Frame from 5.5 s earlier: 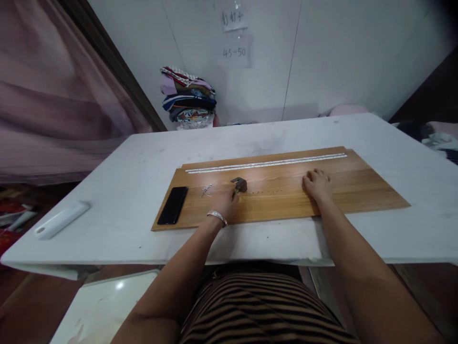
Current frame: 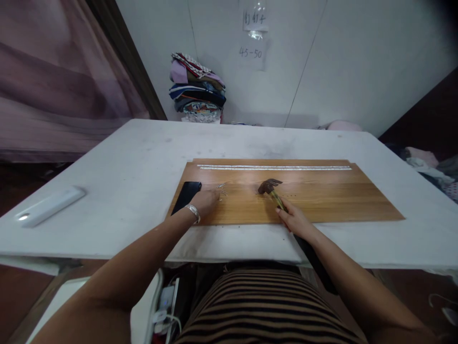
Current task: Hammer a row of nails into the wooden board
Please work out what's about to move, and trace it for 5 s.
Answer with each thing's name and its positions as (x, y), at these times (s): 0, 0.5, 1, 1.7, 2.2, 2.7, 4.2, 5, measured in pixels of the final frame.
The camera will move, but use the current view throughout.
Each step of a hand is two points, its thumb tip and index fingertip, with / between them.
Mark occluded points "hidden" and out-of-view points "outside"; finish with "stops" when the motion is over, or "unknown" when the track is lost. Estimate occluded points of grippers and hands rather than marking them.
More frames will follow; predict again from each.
left hand: (215, 198)/(216, 202) (215, 201)/(219, 203) (224, 204)/(224, 206) (227, 206)/(227, 210) (226, 205)/(225, 209) (224, 204)/(224, 205) (225, 200)/(226, 200) (234, 198)/(236, 200)

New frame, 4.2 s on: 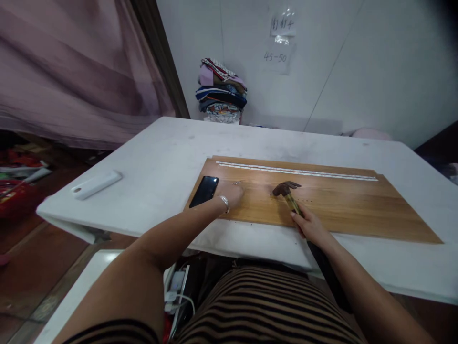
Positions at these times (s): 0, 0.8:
left hand: (238, 197)/(239, 198) (248, 197)/(249, 199)

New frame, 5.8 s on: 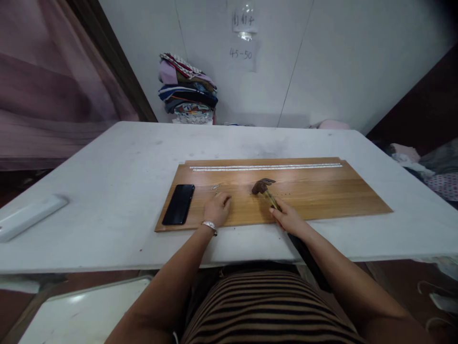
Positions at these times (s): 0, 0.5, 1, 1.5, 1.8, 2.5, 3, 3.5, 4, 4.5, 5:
claw hammer with black grip: (278, 206) (282, 205) (292, 207) (294, 208) (291, 207) (283, 203) stops
small metal nail: (230, 197) (246, 192) (261, 190) (261, 191) (262, 192) (259, 194) stops
left hand: (228, 200)/(232, 199) (241, 193)/(247, 193) (253, 192)/(258, 195) (253, 193)/(257, 196) (254, 193)/(258, 197) (239, 192)/(243, 193) stops

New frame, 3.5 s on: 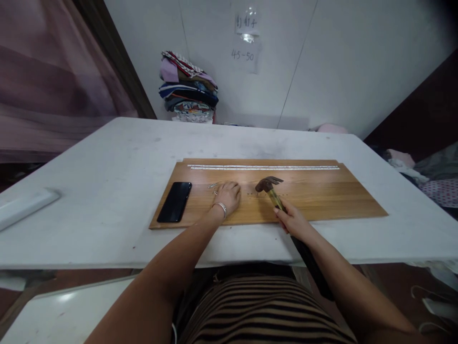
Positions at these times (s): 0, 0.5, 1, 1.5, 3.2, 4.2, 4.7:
claw hammer with black grip: (279, 205) (280, 205) (279, 205) (279, 205) (278, 206) (279, 205) (266, 188)
left hand: (238, 192)/(241, 194) (238, 192)/(242, 193) (238, 192)/(241, 193) (239, 192)/(241, 193) (238, 192)/(242, 192) (237, 191)/(241, 190) (267, 175)/(267, 177)
right hand: (271, 209)/(268, 199) (271, 209)/(268, 199) (272, 209)/(269, 200) (272, 209)/(268, 200) (271, 210)/(267, 199) (272, 208)/(269, 197) (257, 189)/(255, 172)

